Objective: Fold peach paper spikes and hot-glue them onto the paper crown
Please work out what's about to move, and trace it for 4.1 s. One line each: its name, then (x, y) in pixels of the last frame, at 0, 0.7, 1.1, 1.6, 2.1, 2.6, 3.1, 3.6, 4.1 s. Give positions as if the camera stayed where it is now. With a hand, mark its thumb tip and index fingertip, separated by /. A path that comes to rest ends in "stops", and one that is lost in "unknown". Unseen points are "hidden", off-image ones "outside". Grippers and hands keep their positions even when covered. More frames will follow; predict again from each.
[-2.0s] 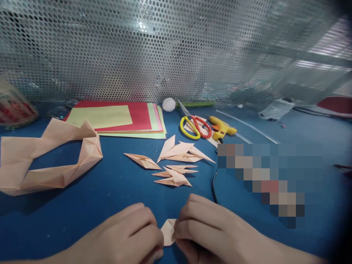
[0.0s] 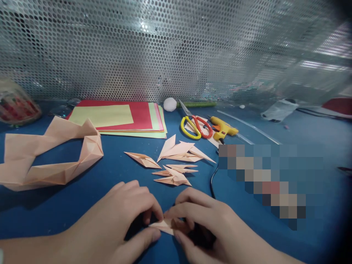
left hand: (160, 214)/(160, 211) (153, 216)/(158, 227) (152, 216)/(156, 225) (152, 211)/(154, 231) (158, 218)/(156, 227) (153, 213)/(150, 235) (157, 213)/(152, 233) (161, 227)/(155, 225) (147, 211)/(144, 235)
right hand: (183, 232)/(162, 233) (171, 223)/(166, 234) (166, 221)/(165, 230) (167, 223)/(170, 232) (173, 226)/(172, 242) (182, 222)/(175, 237) (176, 222)/(178, 237) (177, 229)/(171, 237) (172, 233)/(174, 241)

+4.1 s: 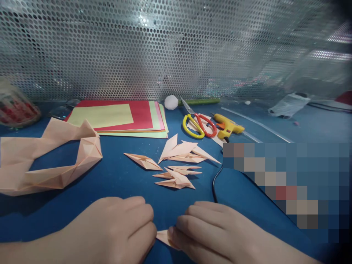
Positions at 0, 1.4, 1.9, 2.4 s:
peach folded paper spike: (166, 238) (169, 230) stops
left hand: (147, 219)/(145, 243) (164, 226)/(160, 235) unknown
right hand: (174, 243)/(177, 250) (171, 233)/(167, 241) unknown

